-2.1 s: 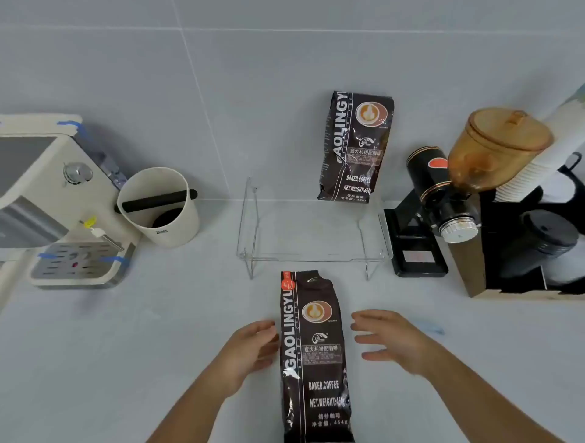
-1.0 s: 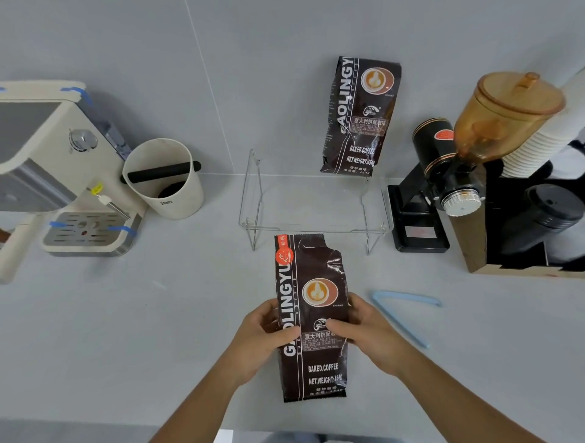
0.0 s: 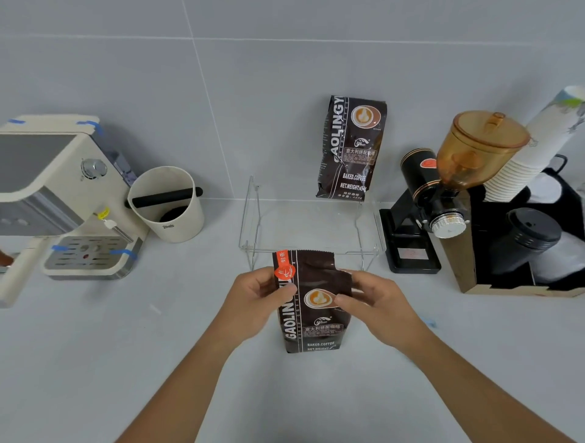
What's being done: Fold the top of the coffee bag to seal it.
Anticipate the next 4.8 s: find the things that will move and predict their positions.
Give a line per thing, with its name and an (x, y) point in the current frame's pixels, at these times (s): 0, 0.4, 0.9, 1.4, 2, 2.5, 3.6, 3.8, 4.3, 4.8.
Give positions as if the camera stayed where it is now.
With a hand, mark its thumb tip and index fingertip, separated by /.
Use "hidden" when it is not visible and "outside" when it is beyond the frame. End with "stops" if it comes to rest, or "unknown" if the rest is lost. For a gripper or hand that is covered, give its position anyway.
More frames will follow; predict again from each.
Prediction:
dark brown coffee bag: (313, 303) (312, 302) (313, 303) (313, 305) (314, 307) (314, 312) (311, 309) (314, 311) (313, 319) (316, 323)
left hand: (290, 290)/(297, 279) (285, 272)/(286, 285) (287, 267)/(294, 277) (290, 270)/(297, 271) (288, 277)/(293, 249) (290, 271)/(291, 271) (295, 273)/(299, 264) (298, 300)/(305, 270) (294, 288)/(302, 291) (303, 290)/(312, 287)
right hand: (335, 297)/(330, 276) (337, 286)/(341, 298) (330, 278)/(332, 268) (325, 272)/(329, 261) (324, 276)/(316, 259) (325, 274)/(321, 275) (314, 268)/(314, 274) (318, 271)/(316, 270) (322, 292)/(318, 296) (332, 292)/(327, 292)

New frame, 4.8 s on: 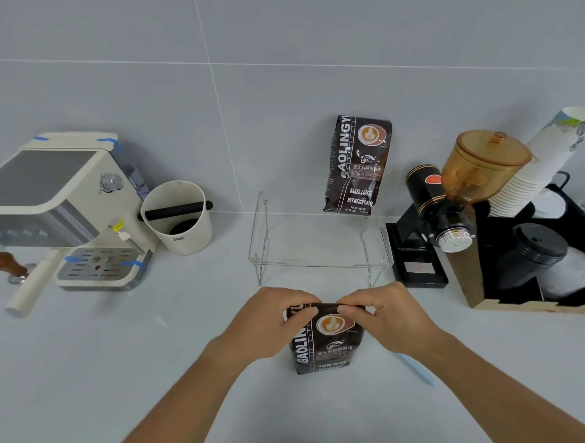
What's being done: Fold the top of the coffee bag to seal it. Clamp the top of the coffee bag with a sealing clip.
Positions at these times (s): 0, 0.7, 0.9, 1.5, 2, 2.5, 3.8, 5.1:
light blue sealing clip: (414, 368) (414, 368) (414, 368) (414, 368) (414, 368) (431, 333) (325, 296) (315, 293)
left hand: (313, 305)/(321, 302) (290, 309)/(300, 303) (287, 308)/(298, 303) (294, 312)/(301, 302) (289, 310)/(300, 300) (290, 310)/(302, 298) (290, 299)/(284, 272) (290, 307)/(295, 292)
right hand: (341, 307)/(336, 307) (358, 308)/(351, 300) (392, 298)/(385, 294) (430, 339)/(423, 338) (433, 344)/(430, 335) (420, 372)/(431, 385) (347, 316)/(339, 311) (344, 320)/(339, 318)

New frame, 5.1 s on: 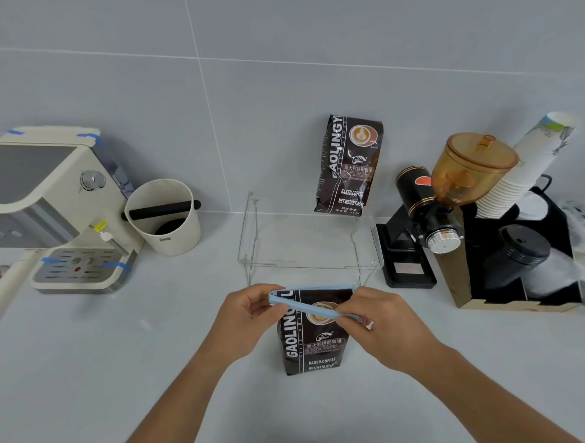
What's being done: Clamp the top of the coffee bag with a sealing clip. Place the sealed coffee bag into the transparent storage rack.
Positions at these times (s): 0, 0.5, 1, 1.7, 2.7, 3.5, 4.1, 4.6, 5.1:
dark brown coffee bag: (314, 332) (315, 334) (318, 337) (318, 341) (316, 341) (312, 324) (303, 213) (292, 155) (289, 163)
light blue sealing clip: (312, 300) (316, 300) (325, 303) (327, 306) (320, 311) (312, 288) (307, 162) (298, 109) (295, 133)
left hand: (282, 309)/(287, 293) (283, 308)/(290, 297) (322, 306)/(326, 287) (323, 307)/(322, 304) (292, 349)/(291, 312) (287, 348)/(282, 313) (270, 243)/(264, 207) (265, 175)/(262, 144) (269, 176)/(268, 152)
right hand: (337, 321)/(332, 320) (349, 314)/(349, 274) (348, 312)/(346, 301) (349, 312)/(353, 308) (341, 338)/(336, 312) (337, 336)/(331, 319) (330, 231)/(326, 214) (311, 172)/(306, 155) (304, 177)/(301, 162)

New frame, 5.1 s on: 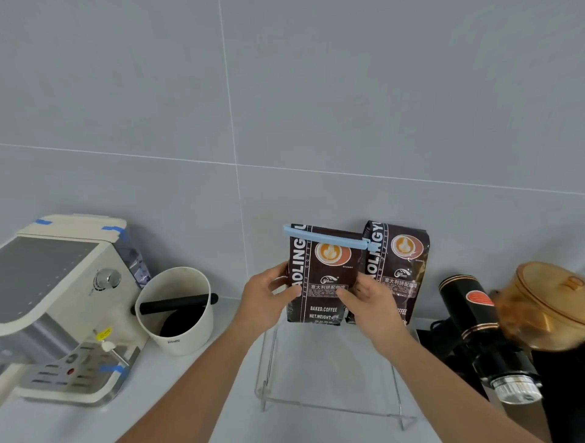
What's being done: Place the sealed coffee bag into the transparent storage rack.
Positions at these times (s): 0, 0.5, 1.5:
light blue sealing clip: (329, 238) (325, 222) (326, 220)
right hand: (339, 292)/(336, 274) (334, 284)/(334, 264) (340, 275)/(337, 253)

